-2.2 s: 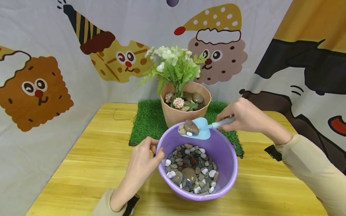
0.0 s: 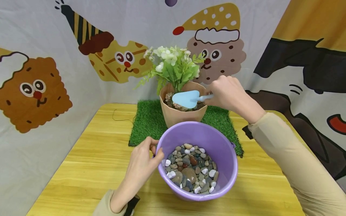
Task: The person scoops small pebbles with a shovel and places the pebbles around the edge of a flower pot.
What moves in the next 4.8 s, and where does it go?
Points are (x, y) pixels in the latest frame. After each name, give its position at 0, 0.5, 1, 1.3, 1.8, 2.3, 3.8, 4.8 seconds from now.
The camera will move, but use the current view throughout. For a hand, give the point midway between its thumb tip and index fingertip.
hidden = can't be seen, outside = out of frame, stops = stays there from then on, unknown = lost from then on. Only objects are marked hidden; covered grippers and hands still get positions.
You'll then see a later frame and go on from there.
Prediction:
light blue shovel: (197, 99) (206, 122) (211, 140) (213, 153) (214, 159) (221, 148) (202, 162) (201, 158)
large smooth brown pebble: (189, 175) (189, 175) (189, 175) (189, 175) (189, 175) (189, 175) (187, 173) (185, 169)
right hand: (211, 99) (219, 122) (226, 141) (226, 152) (224, 153) (206, 158) (213, 159) (210, 153)

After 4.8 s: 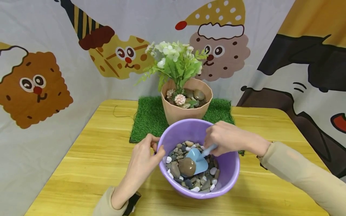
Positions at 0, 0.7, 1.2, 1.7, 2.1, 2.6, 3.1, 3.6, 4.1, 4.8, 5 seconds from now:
light blue shovel: (202, 156) (199, 149) (203, 136) (204, 126) (204, 119) (208, 105) (210, 96) (205, 90) (199, 88) (206, 89) (213, 94)
large smooth brown pebble: (187, 167) (178, 158) (180, 140) (181, 128) (181, 119) (188, 103) (193, 93) (190, 90) (187, 90) hidden hidden
right hand: (212, 152) (208, 145) (215, 133) (215, 125) (214, 119) (219, 105) (219, 96) (213, 91) (206, 88) (214, 91) (220, 97)

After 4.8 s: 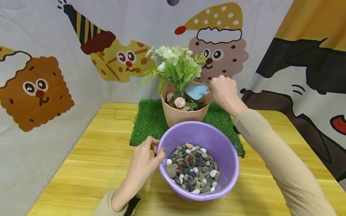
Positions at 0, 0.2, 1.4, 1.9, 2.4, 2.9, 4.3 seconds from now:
light blue shovel: (205, 92) (212, 97) (204, 152) (202, 167) stops
left hand: (162, 149) (162, 149) (162, 149) (162, 149) (163, 149) (162, 121) (166, 101)
right hand: (213, 94) (219, 99) (215, 155) (212, 167) (205, 161) (220, 108) (211, 101)

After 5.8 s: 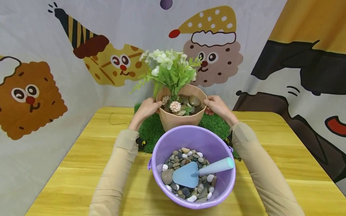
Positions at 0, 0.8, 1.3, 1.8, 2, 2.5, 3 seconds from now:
peach flower pot with white flowers: (182, 108) (182, 108) (182, 109) (180, 108) (177, 107) (162, 107) (151, 110)
left hand: (161, 105) (160, 105) (160, 106) (157, 105) (153, 103) (137, 103) (127, 106)
right hand: (207, 105) (206, 104) (206, 104) (204, 103) (201, 101) (186, 99) (176, 102)

